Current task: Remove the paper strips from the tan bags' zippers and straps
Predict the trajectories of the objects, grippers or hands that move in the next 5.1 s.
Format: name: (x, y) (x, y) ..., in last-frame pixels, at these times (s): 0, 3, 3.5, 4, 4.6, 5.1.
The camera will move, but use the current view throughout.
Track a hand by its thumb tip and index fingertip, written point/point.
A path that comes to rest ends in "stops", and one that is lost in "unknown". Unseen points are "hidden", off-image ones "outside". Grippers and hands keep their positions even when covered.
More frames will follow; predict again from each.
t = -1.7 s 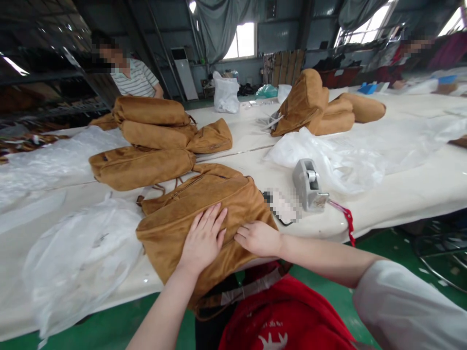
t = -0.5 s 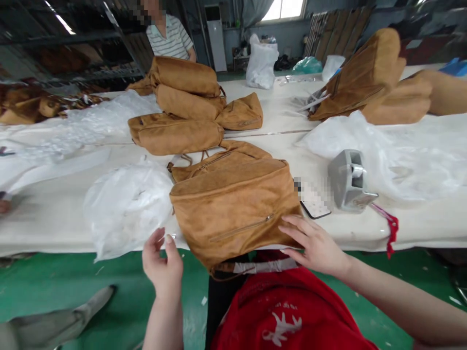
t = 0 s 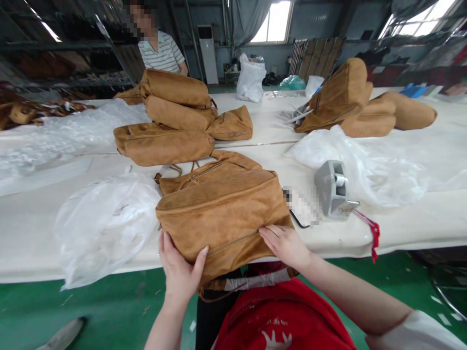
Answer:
tan suede bag: (223, 220) (244, 220) (244, 220) (244, 220) (244, 220) (230, 230)
white paper strip: hidden (327, 173) (206, 324) outside outside outside
right hand: (265, 236)/(259, 231) (341, 221)/(324, 211) outside (217, 283)/(214, 269) (191, 283)/(194, 287) outside/(182, 349)

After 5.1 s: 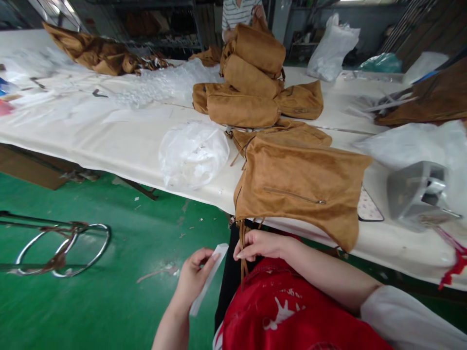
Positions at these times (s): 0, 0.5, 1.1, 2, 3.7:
tan suede bag: (301, 185) (300, 184) (300, 183) (304, 186) (306, 192)
white paper strip: (208, 279) (213, 270) (216, 261) (228, 244) (214, 262)
left hand: (218, 257)/(218, 262) (218, 264)/(219, 268) (224, 257)/(226, 258) (229, 241)/(231, 244) (238, 224)/(241, 227)
right hand: (240, 257)/(236, 255) (238, 226)/(236, 231) (230, 248)/(229, 248) (237, 229)/(240, 233) unknown

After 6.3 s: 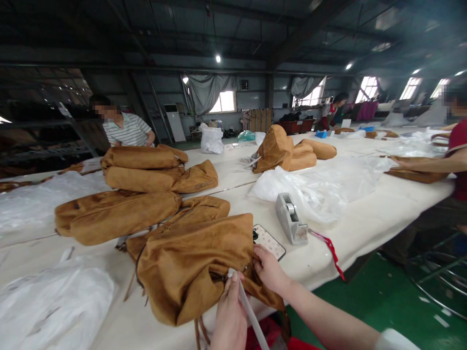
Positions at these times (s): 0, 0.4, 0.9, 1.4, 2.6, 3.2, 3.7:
white paper strip: (248, 309) (238, 311) (228, 318) (228, 320) (224, 313) (225, 315) (238, 321)
phone in a patterned case: (269, 243) (261, 237) (265, 242) (265, 244) (268, 245) (259, 240) (271, 259)
left hand: (236, 277)/(237, 273) (225, 277)/(224, 272) (219, 282)/(220, 278) (219, 284)/(220, 278) (221, 287)/(219, 281) (220, 287)/(219, 280) (229, 282)/(227, 280)
right hand: (258, 265)/(246, 256) (262, 247)/(263, 233) (270, 234)/(266, 234) (269, 237)/(262, 231) (263, 240)/(262, 228) (260, 249)/(259, 242) (266, 238)/(259, 235)

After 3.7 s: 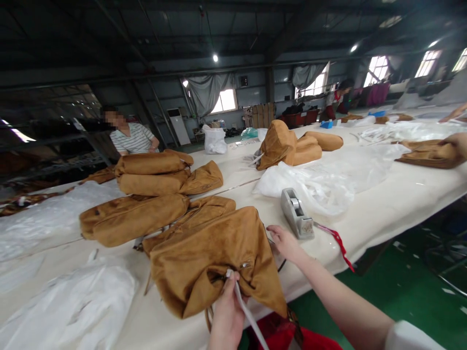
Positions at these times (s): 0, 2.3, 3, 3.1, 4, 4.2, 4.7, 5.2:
tan suede bag: (215, 258) (222, 266) (231, 265) stops
white paper strip: (247, 311) outside outside outside outside outside outside outside
piece of clear tape: hidden (316, 229) outside outside hidden hidden hidden hidden
left hand: (237, 276)/(235, 274) outside outside outside outside outside outside outside
right hand: (270, 233)/(264, 230) (314, 239)/(318, 241) outside outside outside outside outside outside

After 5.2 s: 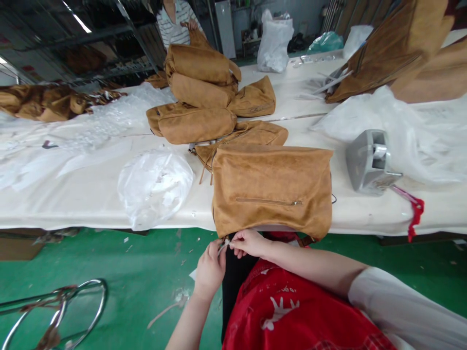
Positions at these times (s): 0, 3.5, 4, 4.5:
tan suede bag: (272, 189) hidden hidden (285, 168)
white paper strip: hidden hidden (456, 143) (298, 169)
right hand: (227, 245)/(231, 250) (325, 187)/(321, 177) (443, 150)/(426, 155) (327, 214)/(304, 206)

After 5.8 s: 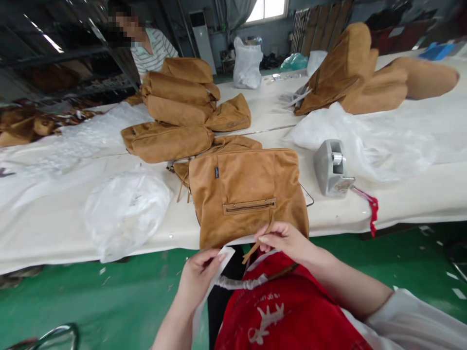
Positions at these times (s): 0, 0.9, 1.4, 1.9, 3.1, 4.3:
white paper strip: (215, 274) (228, 282) (231, 282) (238, 270) (255, 244) (266, 208)
left hand: (224, 257)/(224, 261) (236, 264)/(237, 265) (240, 262)/(241, 264) (247, 246)/(246, 255) (265, 212)/(263, 222) (257, 222)/(264, 210)
right hand: (261, 241)/(257, 241) (260, 221)/(258, 227) (258, 224)/(257, 229) (268, 218)/(271, 232) (280, 215)/(271, 209) (266, 203)/(268, 217)

